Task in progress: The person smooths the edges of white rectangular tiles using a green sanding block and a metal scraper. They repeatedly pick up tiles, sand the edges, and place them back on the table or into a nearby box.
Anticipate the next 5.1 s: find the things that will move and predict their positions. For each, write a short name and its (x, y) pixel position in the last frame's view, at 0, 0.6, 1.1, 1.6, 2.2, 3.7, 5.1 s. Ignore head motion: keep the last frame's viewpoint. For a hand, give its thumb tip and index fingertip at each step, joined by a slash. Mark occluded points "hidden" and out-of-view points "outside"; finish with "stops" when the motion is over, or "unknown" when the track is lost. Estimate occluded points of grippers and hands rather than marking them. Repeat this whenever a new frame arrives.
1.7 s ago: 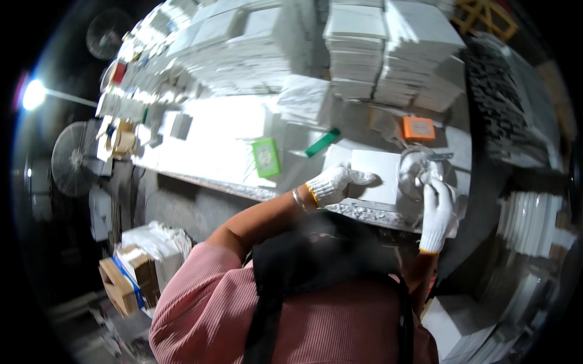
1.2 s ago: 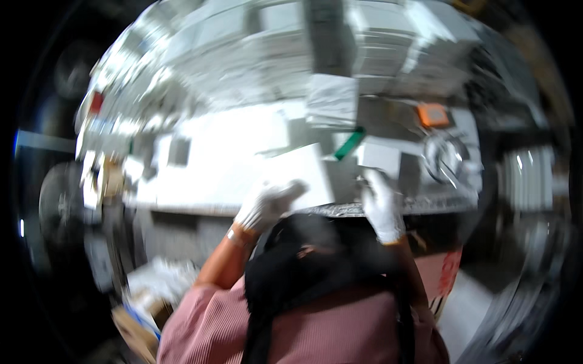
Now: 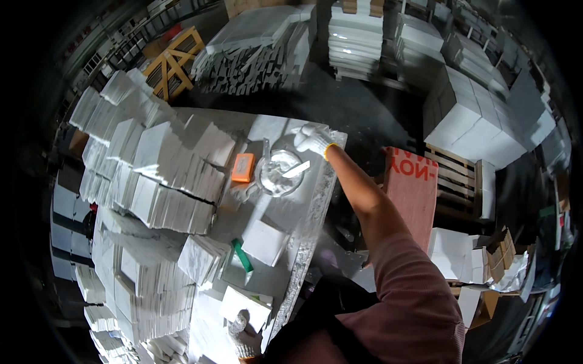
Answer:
white square marble tile: (245, 309) (275, 294) (324, 304) (334, 325) (358, 339) (282, 319) (276, 320)
small white glue bottle: (302, 140) (372, 231) (401, 346) outside outside (331, 326) (317, 332)
left hand: (256, 329)/(243, 314) (272, 301)/(270, 289) (317, 307)/(319, 295) (327, 330)/(328, 315) (346, 345)/(351, 334) (279, 326)/(275, 309) (276, 326)/(277, 313)
right hand: (297, 149)/(292, 133) (364, 231)/(360, 224) (382, 341)/(392, 318) (387, 360)/(396, 342) outside/(410, 357) (344, 317)/(340, 301) (331, 322)/(330, 305)

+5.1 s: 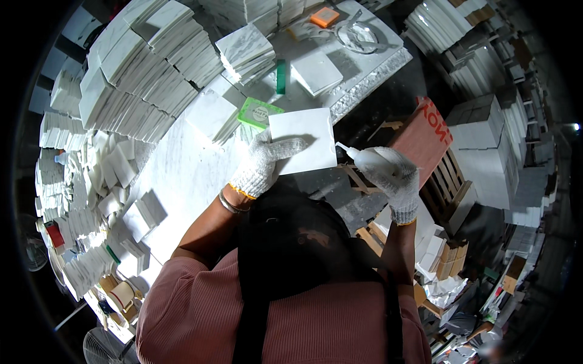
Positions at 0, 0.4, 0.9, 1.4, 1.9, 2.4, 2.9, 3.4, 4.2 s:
white square marble tile: (302, 141) (301, 146) (301, 154) (304, 153) (305, 152) (305, 151) (303, 152) (304, 154) (285, 136)
small white glue bottle: (364, 159) (362, 164) (362, 168) (364, 169) (365, 159) (365, 153) (367, 153) (367, 152) (387, 104)
left hand: (300, 147)/(306, 135) (294, 161)/(304, 151) (295, 168)/(306, 155) (297, 165)/(307, 158) (300, 172)/(306, 158) (297, 164)/(307, 155) (293, 167)/(301, 154) (292, 167)/(303, 158) (279, 144)/(280, 124)
right hand: (361, 171)/(369, 150) (361, 174)/(367, 154) (360, 178)/(368, 157) (363, 177)/(370, 158) (362, 169)/(369, 149) (362, 163)/(370, 145) (363, 163)/(370, 144) (364, 164)/(371, 145) (384, 114)/(380, 103)

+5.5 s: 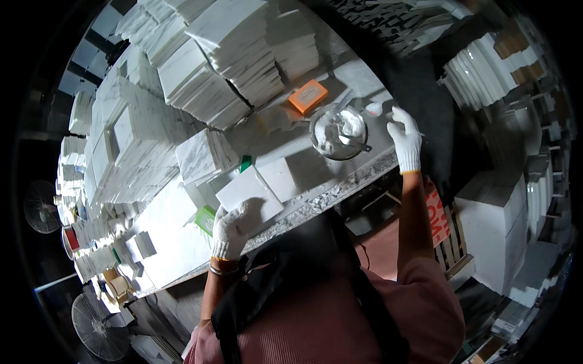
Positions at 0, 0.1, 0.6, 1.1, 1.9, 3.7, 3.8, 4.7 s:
white square marble tile: (249, 197) (251, 195) (266, 183) (291, 161) (314, 134) (181, 244) (181, 245) (229, 225)
flat metal scraper blade: (355, 143) (355, 143) (355, 143) (356, 141) (343, 118) (198, 241) (199, 240) (259, 171)
green sanding block: (206, 219) (206, 219) (206, 219) (206, 219) (206, 219) (205, 218) (205, 217) (274, 166)
left hand: (246, 209)/(255, 200) (244, 203)/(255, 194) (259, 188)/(265, 173) (283, 170)/(287, 158) (310, 140)/(312, 130) (177, 255)/(176, 247) (177, 255)/(176, 247) (227, 230)/(222, 211)
right hand: (387, 125)/(394, 109) (381, 132)/(386, 120) (373, 145)/(372, 137) (368, 145)/(366, 141) (360, 130)/(360, 119) (220, 231)/(217, 226) (219, 231)/(217, 226) (277, 173)/(279, 167)

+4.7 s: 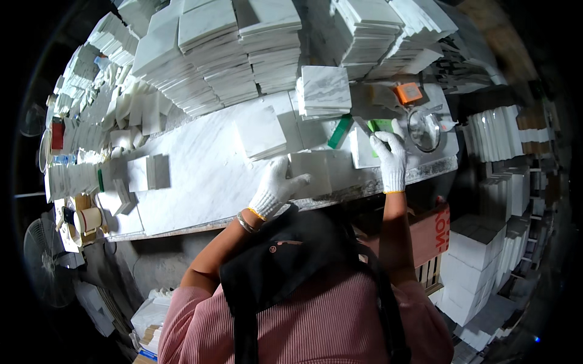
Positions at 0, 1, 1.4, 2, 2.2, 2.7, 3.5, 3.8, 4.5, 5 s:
white square marble tile: (308, 174) (310, 174) (311, 173) (311, 173) (311, 173) (309, 172) (309, 169) (325, 167) (308, 181) (316, 176)
flat metal scraper blade: (376, 130) (324, 151) (325, 165) (322, 168) (327, 189) (331, 202) (384, 178) (430, 141) stops
green sanding block: (381, 133) (381, 138) (381, 138) (381, 138) (381, 138) (381, 138) (381, 138) (381, 138) (374, 133) (343, 174)
left hand: (307, 178)/(300, 157) (311, 199)/(299, 150) (311, 199)/(300, 150) (307, 193)/(299, 151) (305, 191)/(300, 151) (298, 187)/(297, 151) (341, 178)/(335, 174) (340, 193)/(339, 158) (323, 199)/(315, 152) (318, 199)/(309, 153)
right hand: (375, 140)/(378, 136) (337, 155)/(331, 147) (341, 173)/(336, 164) (336, 175)/(331, 166) (345, 193)/(338, 185) (348, 203)/(342, 195) (393, 198)/(397, 177) (431, 152)/(431, 145) (366, 145)/(379, 118) (341, 176)/(350, 154)

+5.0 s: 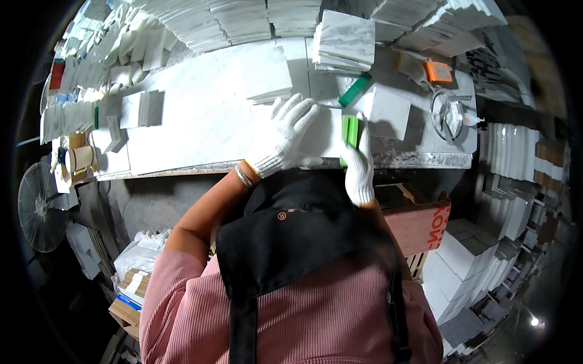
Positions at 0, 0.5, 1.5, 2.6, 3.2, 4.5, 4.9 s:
white square marble tile: (318, 133) (320, 134) hidden hidden (319, 133) (320, 140) (324, 144)
green sanding block: (350, 136) (350, 106) (347, 159) (346, 142) (347, 118) (333, 105) (333, 105)
right hand: (347, 139)/(361, 117) (339, 124)/(361, 98) (338, 157)/(359, 133) (336, 148)/(359, 123) (337, 128)/(359, 101) (343, 132)/(351, 98) (372, 145)/(362, 98)

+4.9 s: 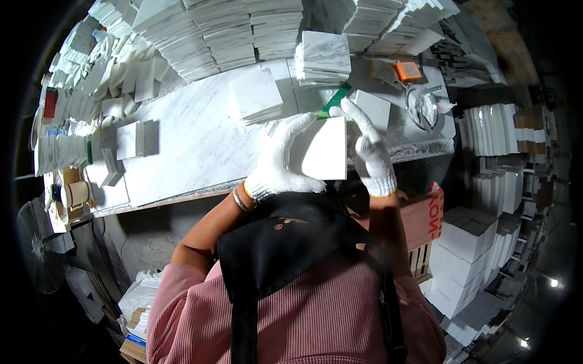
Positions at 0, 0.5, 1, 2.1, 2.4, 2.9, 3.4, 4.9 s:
white square marble tile: (320, 148) (329, 156) (315, 149) (311, 135) (308, 125) (311, 132) (301, 140) (308, 132)
flat metal scraper blade: (422, 116) (422, 116) (422, 116) (422, 116) (422, 116) (422, 116) (426, 111) (300, 127)
left hand: (320, 189)/(308, 117) (314, 202)/(320, 119) (299, 143)/(332, 147) (298, 122)/(310, 104) (293, 117)/(292, 96) (305, 156)/(277, 93) (304, 159)/(304, 108) (316, 159)/(296, 104)
right hand: (363, 138)/(346, 103) (364, 110)/(348, 102) (325, 148)/(329, 125) (340, 124)/(348, 93) (365, 114)/(369, 90) (319, 147)/(323, 127) (417, 123)/(423, 119) (323, 127)/(313, 119)

